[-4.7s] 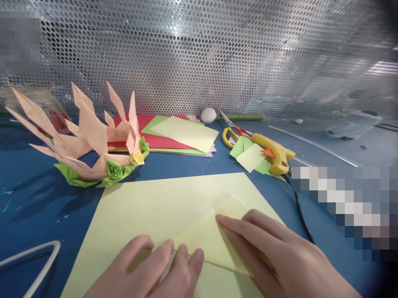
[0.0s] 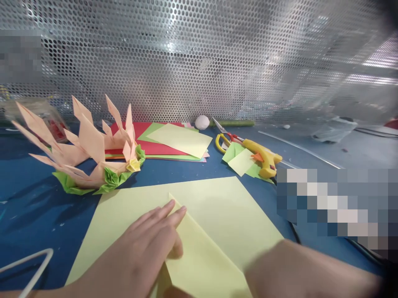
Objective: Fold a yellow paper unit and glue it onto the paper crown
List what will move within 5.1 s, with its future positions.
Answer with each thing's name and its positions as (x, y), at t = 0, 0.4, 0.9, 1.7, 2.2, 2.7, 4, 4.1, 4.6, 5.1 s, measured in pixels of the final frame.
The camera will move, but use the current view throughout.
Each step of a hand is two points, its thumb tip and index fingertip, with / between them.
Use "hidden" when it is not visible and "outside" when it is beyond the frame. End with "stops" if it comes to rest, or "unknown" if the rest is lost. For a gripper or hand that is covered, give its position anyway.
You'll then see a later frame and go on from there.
small folded yellow paper: (199, 261) (199, 255) (202, 252) (197, 233) stops
left hand: (183, 288)/(177, 259) (169, 257)/(188, 217) (165, 252)/(202, 244) (165, 244)/(200, 228) (163, 259)/(209, 252) outside/(215, 259) outside/(214, 251) outside/(214, 247) outside/(216, 253) outside/(215, 248)

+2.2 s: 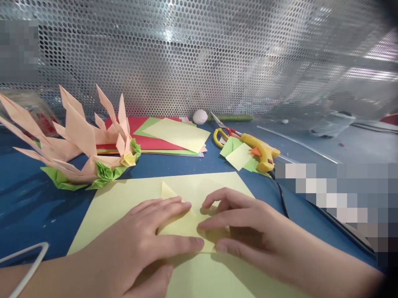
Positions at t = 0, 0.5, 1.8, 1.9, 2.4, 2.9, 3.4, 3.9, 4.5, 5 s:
left hand: (158, 254)/(204, 246) outside/(211, 253) outside/(210, 245) outside/(210, 241) outside/(211, 247) outside/(211, 242) outside/(212, 250) (170, 284)/(190, 251) (168, 234)/(192, 215) (174, 236)/(193, 215)
right hand: (215, 238)/(197, 245) (223, 225)/(200, 246) (215, 235)/(218, 237) (215, 236)/(218, 238) (216, 234)/(217, 238) (212, 236)/(215, 237) (220, 230)/(221, 232) (219, 233)/(202, 234) (235, 238)/(194, 257) (217, 267)/(181, 254)

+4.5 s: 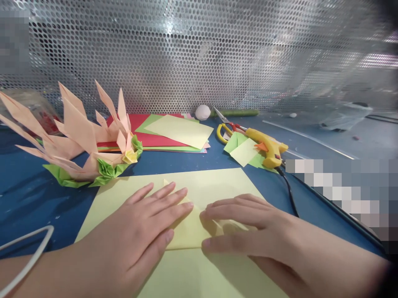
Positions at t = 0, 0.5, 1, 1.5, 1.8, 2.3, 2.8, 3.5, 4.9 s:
left hand: (171, 231)/(196, 212) (177, 233)/(196, 212) (178, 234)/(196, 210) (178, 237)/(197, 209) (175, 240)/(195, 209) (175, 238)/(200, 210) (177, 238)/(202, 207) (186, 240)/(194, 197) (164, 245)/(205, 253)
right hand: (240, 236)/(198, 255) (221, 266)/(184, 252) (219, 266)/(183, 252) (210, 265)/(179, 254) (208, 272)/(175, 254) (240, 244)/(214, 262) (207, 230)/(187, 213) (206, 229)/(212, 240) (205, 229)/(205, 240)

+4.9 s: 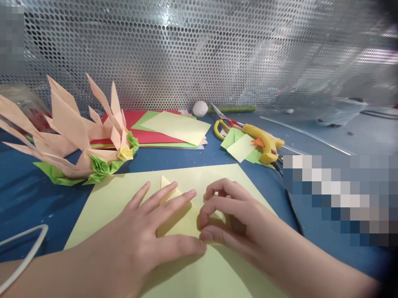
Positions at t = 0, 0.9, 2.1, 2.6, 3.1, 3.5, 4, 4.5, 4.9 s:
small folded yellow paper: (188, 219) (193, 222) (191, 222) (189, 222) (185, 222) (190, 219) (199, 267) (195, 259) (194, 254)
left hand: (160, 242)/(201, 248) (160, 276)/(201, 251) (164, 235)/(165, 261) (181, 263)/(191, 260) (149, 238)/(138, 275) (161, 234)/(174, 193) (192, 246)/(191, 246) (191, 242)/(187, 253) (189, 242)/(182, 253)
right hand: (201, 225)/(201, 235) (216, 230)/(201, 204) (242, 233)/(203, 194) (210, 228)/(186, 218) (210, 232)/(185, 213) (210, 231)/(199, 220) (185, 267)/(190, 228) (170, 253)/(177, 240) (177, 240)/(180, 235)

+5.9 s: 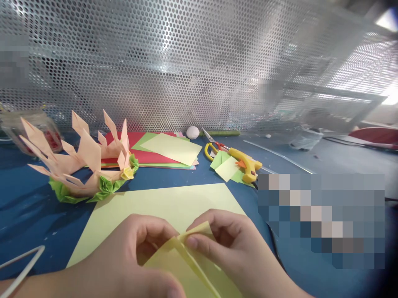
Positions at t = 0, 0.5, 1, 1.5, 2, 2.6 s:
small folded yellow paper: (188, 263) (188, 266) (189, 265) (188, 267) (191, 255) (195, 257)
left hand: (193, 290)/(187, 266) (190, 269)/(184, 263) (187, 252)/(178, 259) (186, 256)/(179, 265) (190, 256)/(162, 265) (191, 252)/(165, 261)
right hand: (177, 252)/(188, 243) (172, 254)/(188, 256) (185, 245)/(187, 252) (191, 248)/(184, 250) (193, 225)/(215, 251) (201, 222)/(231, 254)

